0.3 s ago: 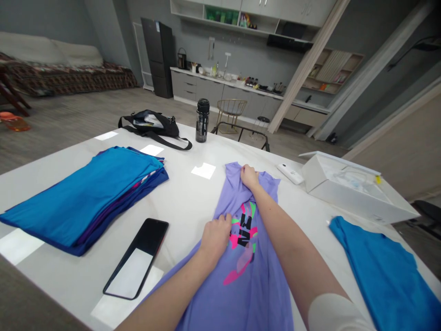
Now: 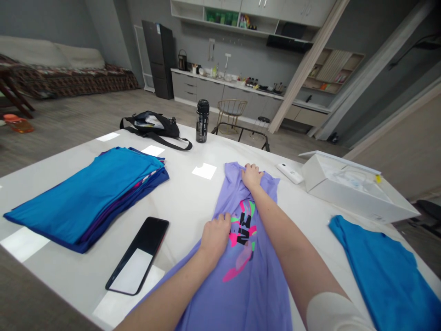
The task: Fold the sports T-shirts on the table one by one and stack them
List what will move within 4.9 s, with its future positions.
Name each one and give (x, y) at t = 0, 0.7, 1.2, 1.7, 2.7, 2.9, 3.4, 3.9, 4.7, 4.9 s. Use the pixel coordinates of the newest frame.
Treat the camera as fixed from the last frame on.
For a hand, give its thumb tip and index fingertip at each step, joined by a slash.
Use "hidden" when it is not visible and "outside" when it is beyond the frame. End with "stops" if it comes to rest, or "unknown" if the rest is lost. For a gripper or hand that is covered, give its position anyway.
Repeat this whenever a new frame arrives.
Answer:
lavender T-shirt with colorful print: (243, 243) (242, 250) (239, 264) (236, 269) (246, 289) (251, 285) (254, 288) (257, 292) stops
left hand: (223, 224)/(227, 222) (209, 243)/(215, 237) (198, 260)/(199, 254) (180, 289)/(176, 281) outside outside outside outside outside outside
right hand: (243, 169)/(245, 167) (242, 198)/(241, 187) (221, 226)/(226, 220) (216, 236)/(220, 224) (229, 293)/(226, 271) (236, 294)/(232, 281) (248, 302)/(243, 299) outside/(246, 319) outside outside

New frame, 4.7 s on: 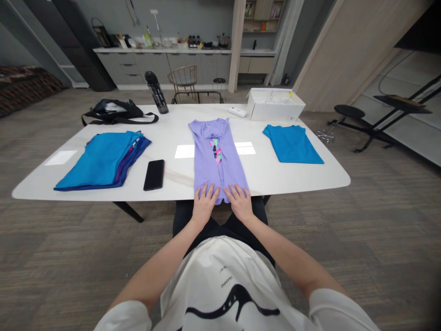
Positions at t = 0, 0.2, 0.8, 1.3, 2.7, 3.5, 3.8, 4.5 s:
left hand: (212, 199)/(220, 188) (212, 200)/(220, 188) (209, 201)/(219, 189) (210, 200)/(218, 187) (198, 210)/(194, 207) (199, 212)/(196, 213) (199, 210)/(196, 212) (199, 219)/(196, 212)
right hand: (232, 199)/(223, 189) (233, 198)/(224, 189) (233, 203)/(226, 190) (231, 200)/(226, 190) (241, 205)/(246, 200) (239, 207)/(240, 204) (239, 207)/(240, 204) (242, 213)/(239, 204)

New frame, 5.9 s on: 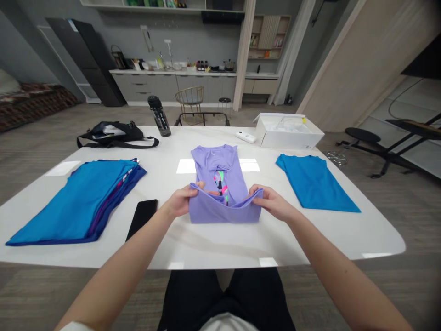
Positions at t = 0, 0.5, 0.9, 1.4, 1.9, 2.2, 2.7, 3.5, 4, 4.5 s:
lavender T-shirt with colorful print: (223, 191) (216, 156) (217, 163) (217, 163) (217, 164) (217, 166) (218, 169) (220, 168) (219, 170) (223, 156)
left hand: (198, 192)/(198, 192) (205, 140)/(211, 143) (203, 147)/(202, 149) (213, 152)/(215, 148) (218, 166)/(218, 160) (219, 176)/(219, 168) (217, 195)/(215, 183) (202, 156)/(196, 150) (205, 153)/(199, 154) (210, 140)/(209, 140)
right hand: (251, 200)/(251, 197) (231, 141)/(228, 139) (228, 146)/(228, 146) (222, 150)/(220, 146) (220, 165)/(219, 159) (221, 174)/(221, 166) (229, 193)/(228, 183) (235, 155)/(241, 151) (227, 153)/(233, 153) (237, 143)/(235, 141)

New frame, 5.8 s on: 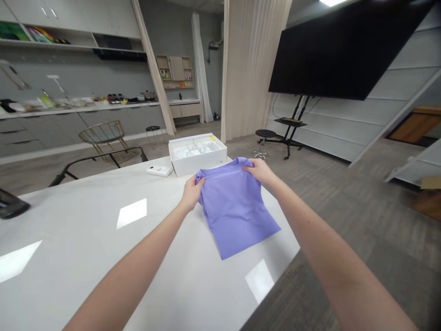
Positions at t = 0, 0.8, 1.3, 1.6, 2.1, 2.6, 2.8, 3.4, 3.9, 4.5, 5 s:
lavender T-shirt with colorful print: (236, 207) (218, 200) (204, 223) stops
blue PEAK T-shirt: outside outside outside outside outside outside outside outside (98, 282) (133, 260) (126, 265)
left hand: (205, 178)/(206, 176) (188, 185)/(187, 178) (78, 239)/(91, 232) outside outside unknown
right hand: (243, 167)/(241, 168) (226, 174)/(227, 165) (118, 221)/(121, 223) outside outside unknown

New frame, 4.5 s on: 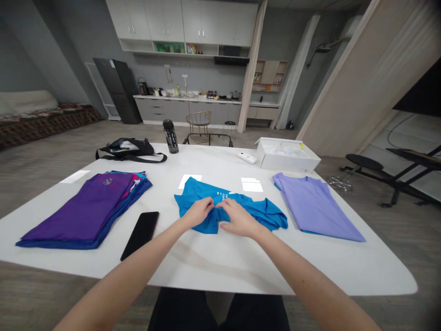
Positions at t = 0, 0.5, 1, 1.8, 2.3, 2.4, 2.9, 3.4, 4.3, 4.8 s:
blue PEAK T-shirt: (229, 208) (230, 206) (234, 192) (228, 201) (236, 199) (236, 200) (239, 193) (234, 188) (232, 236) (225, 212)
left hand: (214, 204)/(213, 209) (210, 197)/(209, 188) (206, 186)/(211, 186) (220, 177)/(226, 179) (203, 207)/(205, 195) (211, 213)/(210, 204) (202, 184)/(206, 182) (175, 122)/(174, 138) (180, 73)/(169, 81) (203, 159)/(199, 163)
right hand: (226, 221)/(216, 207) (224, 198)/(217, 197) unknown

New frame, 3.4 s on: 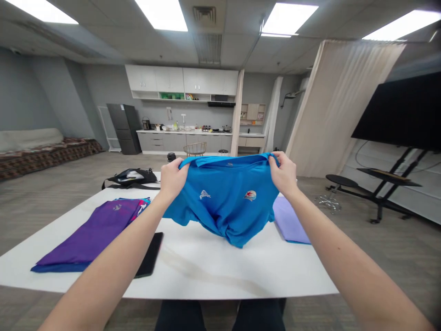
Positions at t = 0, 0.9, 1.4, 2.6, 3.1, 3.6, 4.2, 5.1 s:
blue PEAK T-shirt: (224, 198) (225, 231) (221, 231) (220, 240) (220, 236) (218, 236) (215, 229) (219, 235)
left hand: (189, 161)/(187, 169) (192, 135)/(184, 137) (201, 184)/(197, 188) (182, 190)/(180, 192) (177, 192)/(175, 189) (204, 194)/(201, 191) (201, 190)/(199, 187) (225, 203)/(223, 198)
right hand: (271, 156)/(268, 157) (265, 131)/(266, 134) (233, 181)/(234, 182) (248, 199)/(251, 196) (247, 197)/(249, 194) (228, 194)/(231, 192) (227, 188)/(229, 187) (259, 190)/(259, 192)

